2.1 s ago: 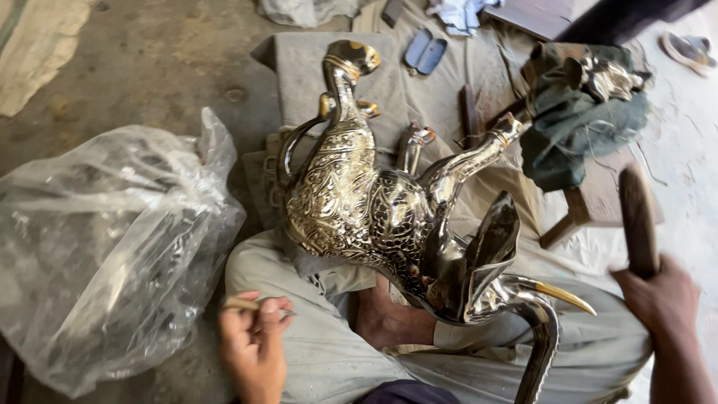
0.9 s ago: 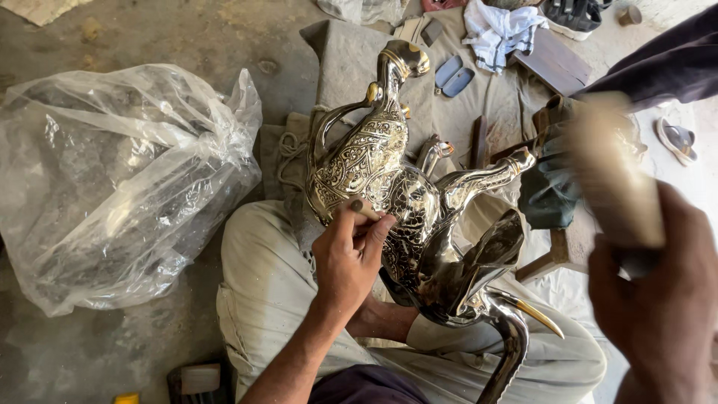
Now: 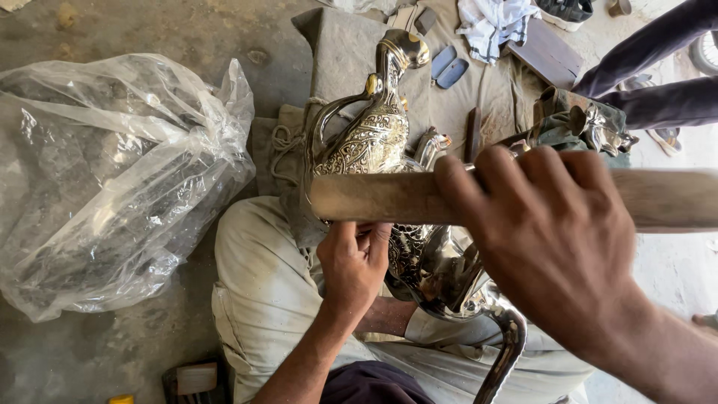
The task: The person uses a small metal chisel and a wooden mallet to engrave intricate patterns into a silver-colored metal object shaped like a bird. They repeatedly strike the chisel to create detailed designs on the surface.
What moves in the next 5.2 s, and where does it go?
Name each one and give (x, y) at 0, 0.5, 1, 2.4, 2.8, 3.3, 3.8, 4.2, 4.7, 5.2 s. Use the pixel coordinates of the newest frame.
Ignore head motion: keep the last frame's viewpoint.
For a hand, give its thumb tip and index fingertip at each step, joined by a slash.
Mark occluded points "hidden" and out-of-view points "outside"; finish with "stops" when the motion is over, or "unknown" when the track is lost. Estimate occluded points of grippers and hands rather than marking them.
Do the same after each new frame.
small metal chisel: (363, 228) hidden hidden (388, 210) (385, 207) (390, 208) (391, 210) (380, 223) (367, 238) (355, 252)
wooden mallet stick: (533, 200) (529, 200) (478, 200) (567, 193) (528, 175) (549, 204) (546, 199) (561, 205) (532, 228) (554, 234)
left hand: (386, 219)/(375, 217) (388, 224)/(378, 224) (388, 223)/(377, 221) (404, 216)/(389, 208) (402, 218)/(389, 206) (407, 217)/(395, 207) (408, 218)/(397, 206) (408, 219)/(393, 210) (386, 230)/(377, 225) (378, 229)/(363, 219)
right hand: (473, 190)/(450, 159) (459, 186)/(450, 160) (463, 187)/(455, 168) (533, 188)/(537, 160) (533, 196)/(538, 164) (548, 209)/(540, 169) (550, 209)/(546, 180) (550, 205)/(544, 181) (501, 201)/(496, 183) (528, 212)/(530, 198)

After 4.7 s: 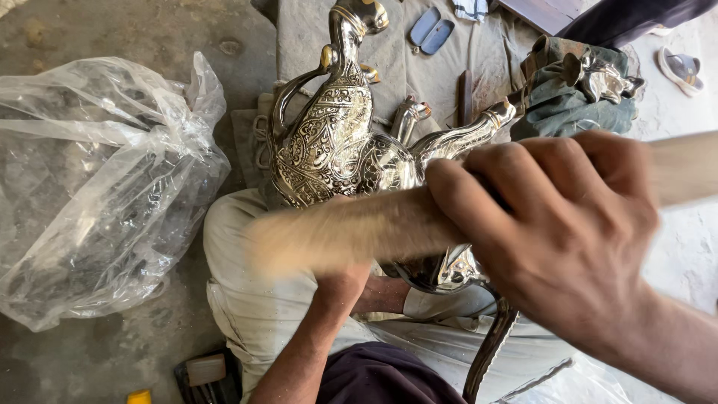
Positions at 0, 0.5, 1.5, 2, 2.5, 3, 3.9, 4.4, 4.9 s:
small metal chisel: (340, 228) (330, 243) (361, 194) (364, 195) (367, 189) (365, 200) (285, 231) (298, 284) (289, 292)
wooden mallet stick: (494, 205) (522, 209) (516, 146) (522, 152) (516, 147) (487, 153) (542, 254) (515, 321) (462, 327)
engraved silver elephant statue: (387, 177) (387, 177) (387, 177) (387, 177) (387, 177) (387, 177) (387, 177) (374, 188) (372, 193)
left hand: (364, 216)/(353, 213) (353, 217)/(335, 208) (376, 208)/(362, 199) (378, 208)/(366, 192) (379, 207)/(368, 182) (378, 213)/(369, 197) (312, 235)/(300, 231) (319, 289)/(305, 280) (309, 296)/(295, 285)
right hand: (460, 179)/(451, 160) (493, 187)/(492, 171) (515, 150)/(506, 123) (494, 152)/(510, 130) (519, 160)/(514, 128) (499, 156)/(505, 139) (546, 304)/(570, 264) (462, 334)/(479, 311) (470, 337)/(484, 309)

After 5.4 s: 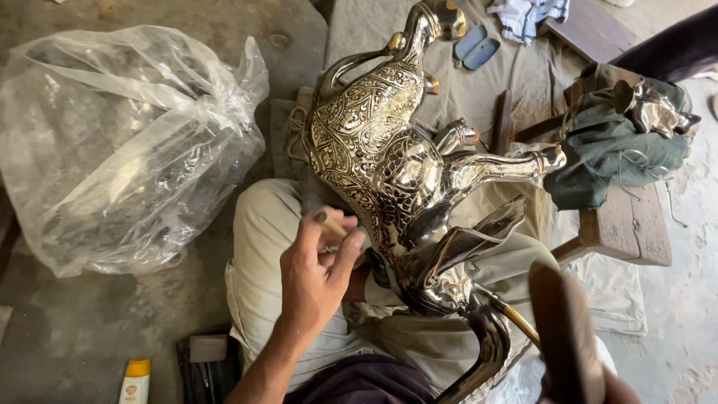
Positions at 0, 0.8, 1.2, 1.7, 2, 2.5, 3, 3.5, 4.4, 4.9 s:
small metal chisel: (333, 226) (398, 183) (399, 178) (398, 176) (400, 172) (401, 182) (394, 184) hidden hidden hidden
wooden mallet stick: (570, 348) (585, 181) (571, 113) (559, 146) (554, 134) (561, 161) (551, 155) (535, 173) (588, 176) (496, 200)
left hand: (357, 237)/(343, 218) (414, 195)/(405, 182) (415, 191)/(405, 176) (409, 190)/(405, 173) (412, 189)/(408, 170) (412, 191)/(410, 173) (408, 195)/(400, 179) (384, 190)/(373, 178) (392, 203)/(385, 193) (390, 203)/(381, 189)
right hand: (537, 375)/(561, 340) (604, 199)/(606, 131) (577, 174)/(573, 98) (568, 160)/(564, 107) (564, 158)/(556, 107) (576, 172)/(564, 121) (573, 165)/(553, 118) (545, 184)/(550, 130) (500, 172)/(503, 147) (511, 183)/(506, 157)

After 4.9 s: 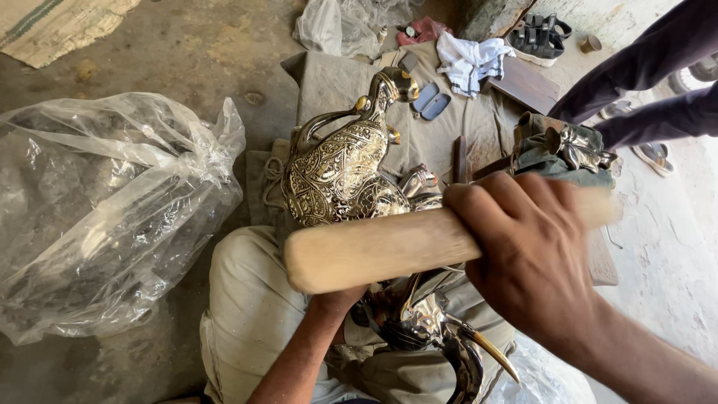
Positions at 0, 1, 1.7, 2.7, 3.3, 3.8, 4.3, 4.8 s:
small metal chisel: hidden (379, 201) (440, 214) (435, 213) (437, 214) (412, 203) (398, 227) (396, 225)
wooden mallet stick: (454, 236) (537, 232) (545, 246) (533, 233) (534, 243) (545, 235) (535, 192) (520, 215)
left hand: (366, 242)/(358, 229) (395, 218)/(384, 196) (433, 235)/(439, 216) (432, 233)/(439, 213) (432, 234)/(442, 208) (418, 226)/(412, 209) (406, 244)/(405, 220) (403, 241)/(401, 216)
right hand: (466, 220)/(458, 198) (545, 268)/(563, 224) (540, 264)/(562, 218) (522, 242)/(539, 209) (534, 253)/(532, 217) (545, 242)/(543, 207) (509, 231)/(520, 198) (513, 224)/(515, 200)

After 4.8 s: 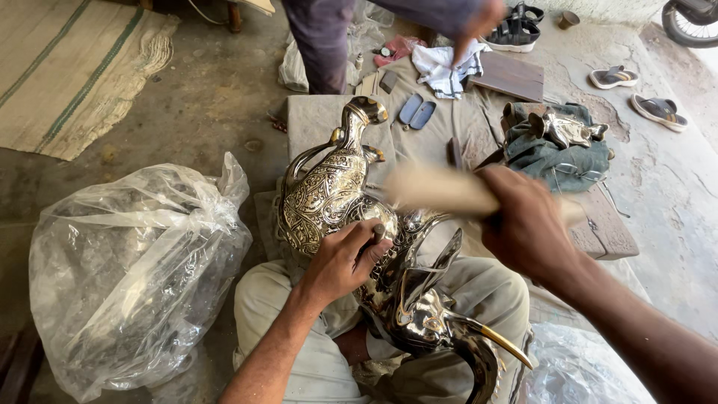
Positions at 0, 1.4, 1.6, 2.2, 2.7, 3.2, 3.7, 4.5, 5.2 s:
small metal chisel: (379, 232) (382, 233) (382, 228) (391, 218) (360, 253) (364, 252) (367, 250) (371, 242) (379, 224)
wooden mallet stick: (485, 198) (480, 207) (483, 209) (495, 184) (488, 208) (485, 201) (469, 186) (474, 204) (498, 199)
left hand: (388, 246)/(382, 223) (389, 250)/(388, 229) (390, 246)/(386, 227) (395, 236)/(389, 219) (377, 252)/(365, 244) (378, 255)/(371, 239) (379, 255)/(372, 239) (381, 250)/(377, 234) (387, 237)/(383, 218)
right hand: (481, 207)/(476, 185) (493, 223)/(483, 201) (497, 221)/(486, 199) (502, 217)/(493, 198) (480, 215)/(471, 189) (475, 211)/(461, 189) (467, 205)/(467, 190) (481, 205)/(480, 194) (487, 202)/(493, 180)

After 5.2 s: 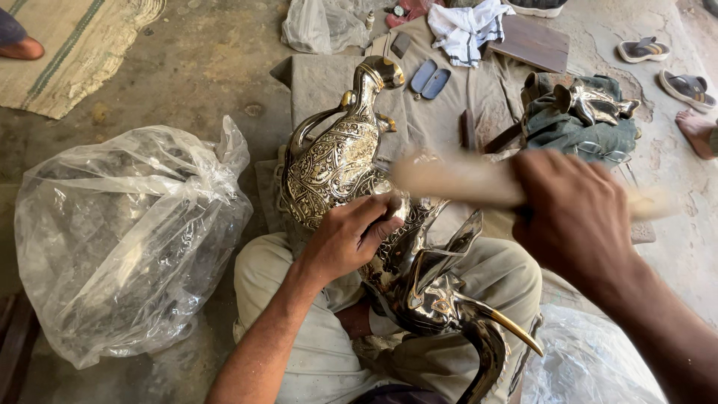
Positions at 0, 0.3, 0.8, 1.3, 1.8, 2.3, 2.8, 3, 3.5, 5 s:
small metal chisel: (393, 206) (390, 210) (319, 291) (363, 274) (375, 335) (358, 323) (306, 241) (339, 273) hidden (398, 228)
wooden mallet stick: (527, 189) (555, 195) (573, 290) (517, 329) outside outside (559, 358) (601, 310) (501, 272) (529, 363)
engraved silver elephant statue: (384, 208) (384, 208) (384, 208) (363, 207) (390, 250) (384, 241) (390, 245) stops
left hand: (401, 222)/(397, 201) (403, 219)/(396, 203) (342, 289)/(335, 287) (385, 290)/(372, 291) (383, 345)/(373, 319) (364, 345)/(362, 310) (324, 253)/(320, 238) (363, 274)/(352, 270) (369, 303)/(366, 274) (403, 252)/(402, 226)
right hand: (515, 191)/(525, 167) (530, 198)/(525, 177) (540, 307)/(552, 291) (492, 343)/(485, 317) outside/(420, 378) outside/(382, 393) (517, 375)/(543, 353) (547, 343)/(577, 309) (493, 261)/(486, 206) (499, 377)/(517, 374)

